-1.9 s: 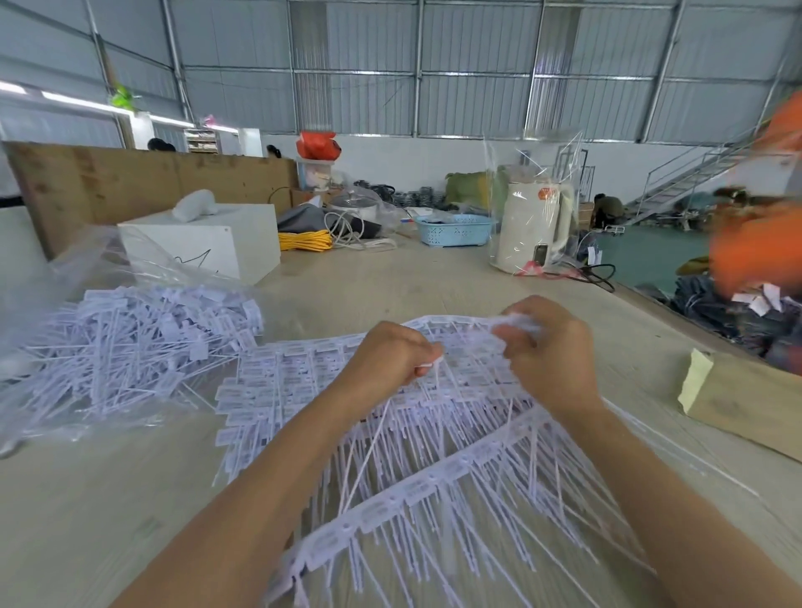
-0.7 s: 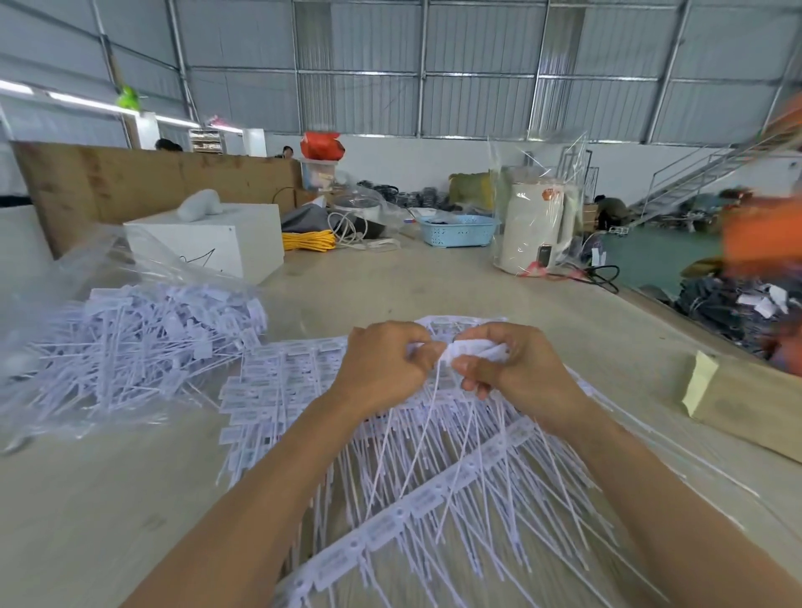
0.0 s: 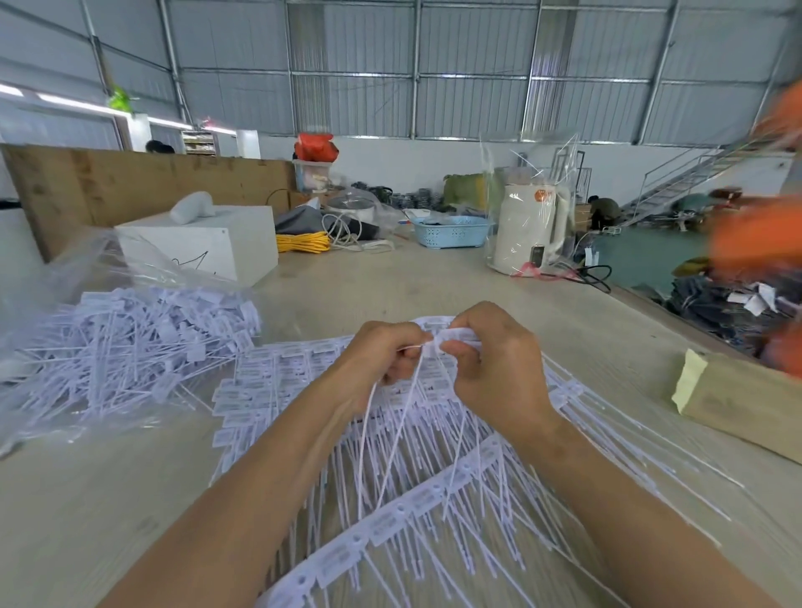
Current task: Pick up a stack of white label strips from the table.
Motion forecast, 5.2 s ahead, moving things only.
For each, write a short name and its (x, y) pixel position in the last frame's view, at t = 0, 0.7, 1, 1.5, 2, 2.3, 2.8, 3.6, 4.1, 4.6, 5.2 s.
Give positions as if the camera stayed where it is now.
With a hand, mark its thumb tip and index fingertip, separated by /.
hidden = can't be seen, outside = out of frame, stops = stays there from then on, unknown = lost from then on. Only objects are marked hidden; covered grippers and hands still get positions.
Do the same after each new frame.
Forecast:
bunch of white label strips: (445, 345) (475, 349) (464, 354) (469, 349) (601, 310) (477, 342) (497, 341) (454, 323) (462, 330) (427, 320) (400, 331)
left hand: (428, 341)/(408, 352) (414, 350)/(437, 338) (443, 361)/(450, 326) (447, 332)/(446, 346) (376, 294)/(379, 311) (457, 330)/(454, 317) (513, 341)/(499, 344) (476, 337)/(478, 359) (469, 334)/(482, 374) (446, 301)/(448, 334) (429, 315)/(430, 334)
right hand: (456, 346)/(454, 336) (453, 361)/(456, 350) (445, 365)/(453, 348) (442, 359)/(462, 356) (574, 274)/(575, 277) (458, 348)/(467, 346) (476, 314)/(481, 320) (480, 297)/(497, 281) (464, 329)/(462, 323) (454, 223)/(398, 277) (397, 250)/(373, 304)

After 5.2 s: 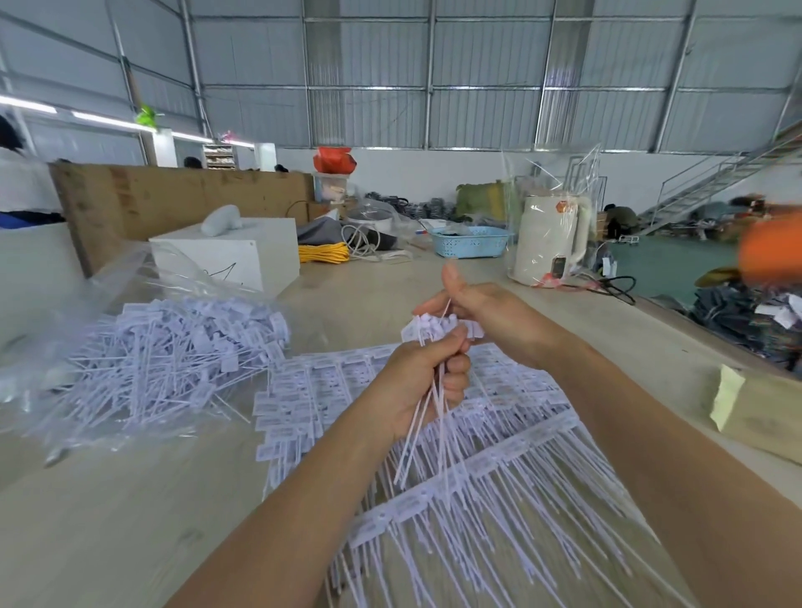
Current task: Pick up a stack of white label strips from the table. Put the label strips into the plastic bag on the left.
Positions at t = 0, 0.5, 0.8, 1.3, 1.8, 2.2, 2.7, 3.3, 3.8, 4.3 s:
bunch of white label strips: (439, 345) (441, 343) (400, 343) (316, 347) (135, 357) (175, 330) hidden hidden hidden hidden
small bunch of white label strips: hidden hidden hidden hidden hidden hidden hidden hidden (548, 373) (549, 330)
left hand: (466, 329)/(469, 348) (459, 366)/(464, 352) (427, 370)/(418, 376) (295, 380)/(295, 413) (92, 380)/(112, 386) (185, 357)/(191, 347) (227, 369)/(234, 323) (449, 558)/(463, 433) (392, 511)/(419, 433) (547, 334)/(527, 358)
right hand: (438, 265)/(410, 317) (409, 311)/(412, 313) (386, 313)/(400, 328) (306, 312)/(328, 336) (177, 327)/(206, 305) (262, 359)/(266, 342) (264, 356)/(285, 348) (528, 356)/(533, 364) (559, 378)/(549, 359) (557, 334)/(571, 296)

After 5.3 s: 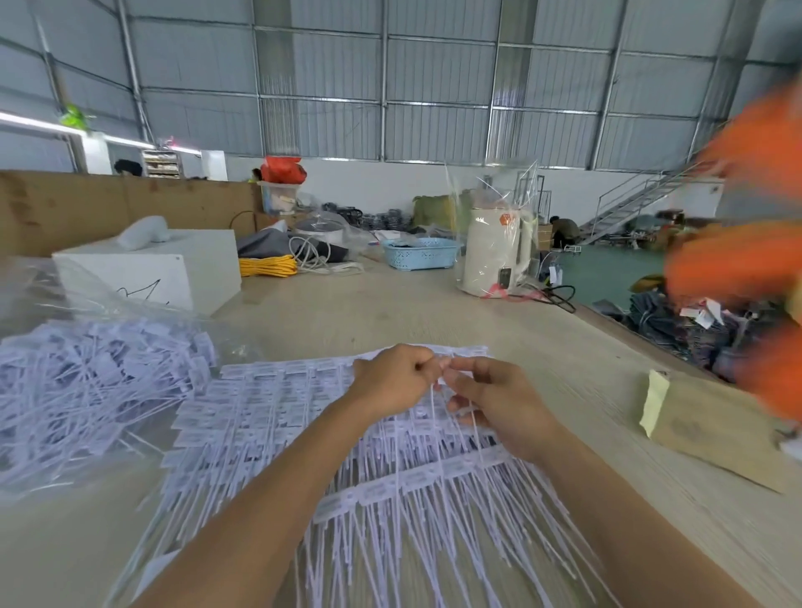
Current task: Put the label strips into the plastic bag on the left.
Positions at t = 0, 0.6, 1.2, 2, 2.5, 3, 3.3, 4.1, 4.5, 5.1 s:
small bunch of white label strips: (441, 371) (451, 373) (454, 382) (467, 366) (474, 378) (525, 377) (465, 376) (496, 355) (435, 359) (46, 367)
left hand: (444, 354)/(421, 385) (450, 351)/(436, 384) (458, 312)/(444, 380) (460, 382)/(463, 359) (468, 379)/(456, 381) (435, 355)/(447, 336) (452, 362)/(468, 336) (498, 379)/(493, 407) (405, 386)/(420, 415) outside/(28, 390)
right hand: (444, 371)/(440, 371) (450, 368)/(446, 374) (441, 365)/(449, 376) (475, 355)/(470, 357) (466, 373)/(474, 382) (510, 345)/(506, 346) (460, 368)/(454, 371) (488, 331)/(488, 334) (428, 331)/(423, 334) (95, 353)/(117, 328)

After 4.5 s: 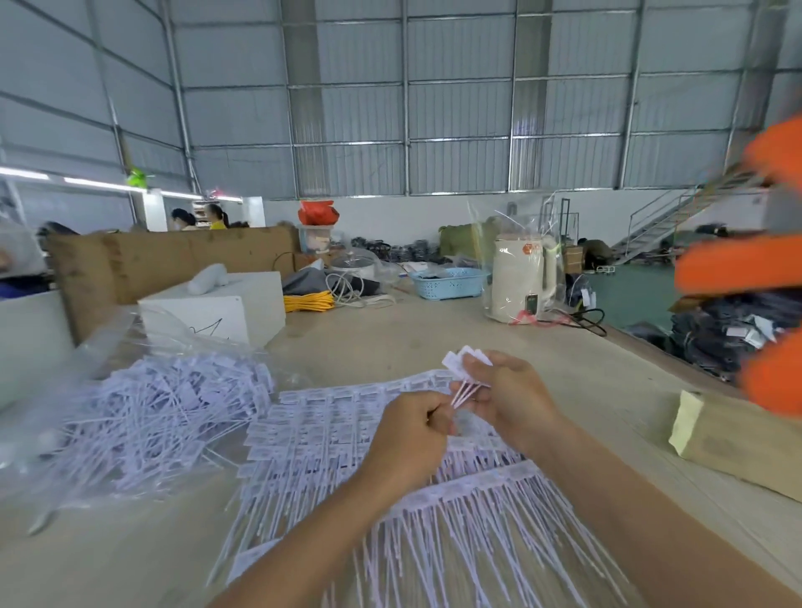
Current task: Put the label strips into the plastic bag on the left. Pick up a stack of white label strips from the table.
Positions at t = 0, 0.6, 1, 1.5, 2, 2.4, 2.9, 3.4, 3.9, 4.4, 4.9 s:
small bunch of white label strips: (466, 380) (154, 393) (149, 377) hidden hidden hidden hidden hidden hidden hidden hidden
long row of joined white labels: (407, 499) (407, 499) (407, 499) (407, 499) (420, 500) (422, 419) (400, 428) (380, 429) (369, 427) (374, 433) (367, 430)
left hand: (441, 404)/(455, 430) (123, 409)/(141, 412) (149, 396)/(164, 384) (265, 390)/(270, 382) (454, 516)/(414, 501) (464, 420)/(445, 423) (393, 421)/(376, 431) (459, 402)/(449, 391) (501, 390)/(481, 412) (501, 389)/(489, 406) (499, 397)/(499, 416)
right hand: (459, 355)/(455, 358) (190, 381)/(203, 360) (242, 412)/(241, 387) (278, 412)/(274, 404) (529, 431)/(523, 432) (552, 464)/(551, 450) (520, 425)/(525, 420) (518, 402)/(514, 388) (506, 404)/(505, 406) (515, 396)/(517, 402) (522, 387)/(525, 392)

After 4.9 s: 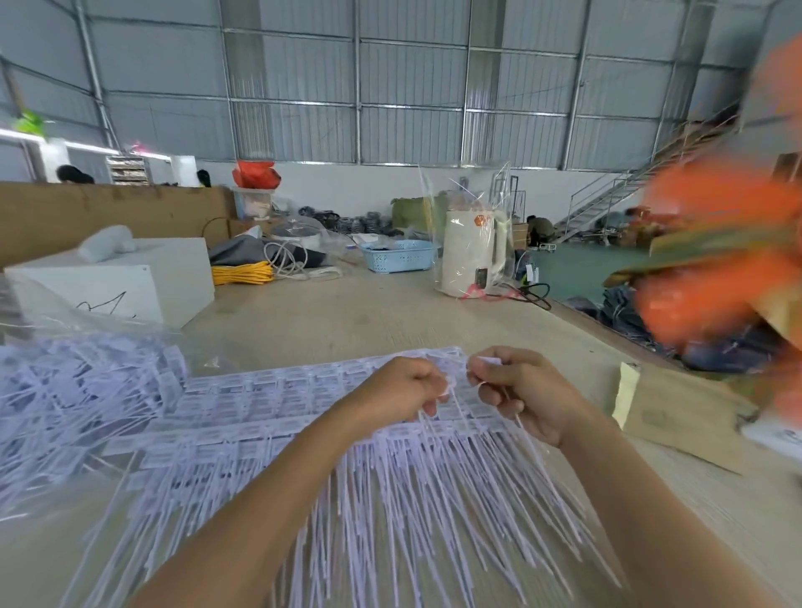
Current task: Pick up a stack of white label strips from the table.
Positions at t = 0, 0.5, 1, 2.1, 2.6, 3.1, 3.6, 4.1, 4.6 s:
long row of joined white labels: (294, 424) (294, 422) (302, 420) (286, 439) (301, 440) (303, 438) (304, 434) (306, 435) (324, 429)
bunch of white label strips: (491, 374) (453, 387) (467, 376) (528, 366) (462, 393) (462, 387) (458, 382) (498, 376) (461, 383)
left hand: (446, 379)/(446, 400) (439, 379)/(438, 355) (434, 371)/(426, 401) (441, 379)/(427, 399) (440, 408)/(435, 411) (432, 383)/(420, 411) (432, 376)/(418, 389) (423, 407)/(433, 404) (446, 399)/(421, 383)
right hand: (471, 368)/(474, 373) (433, 381)/(432, 382) (442, 369)/(444, 370) (508, 359)/(506, 355) (437, 391)/(435, 392) (435, 384)/(432, 379) (445, 379)/(446, 379) (471, 365)/(472, 365) (434, 381)/(440, 384)

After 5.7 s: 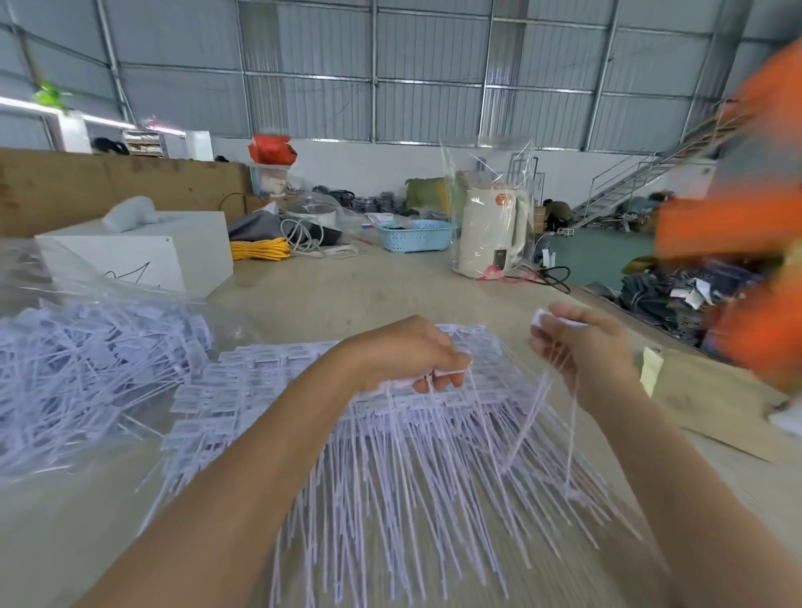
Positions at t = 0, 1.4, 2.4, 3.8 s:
long row of joined white labels: (357, 395) (360, 395) (344, 403) (322, 408)
bunch of white label strips: (558, 336) (487, 365) (511, 345) (71, 371)
left hand: (466, 364)/(456, 381) (448, 362)/(440, 386) (424, 384)/(410, 392) (7, 398)/(35, 395)
right hand: (535, 321)/(543, 313) (463, 368)/(464, 362) (489, 334)/(480, 322) (102, 354)/(122, 332)

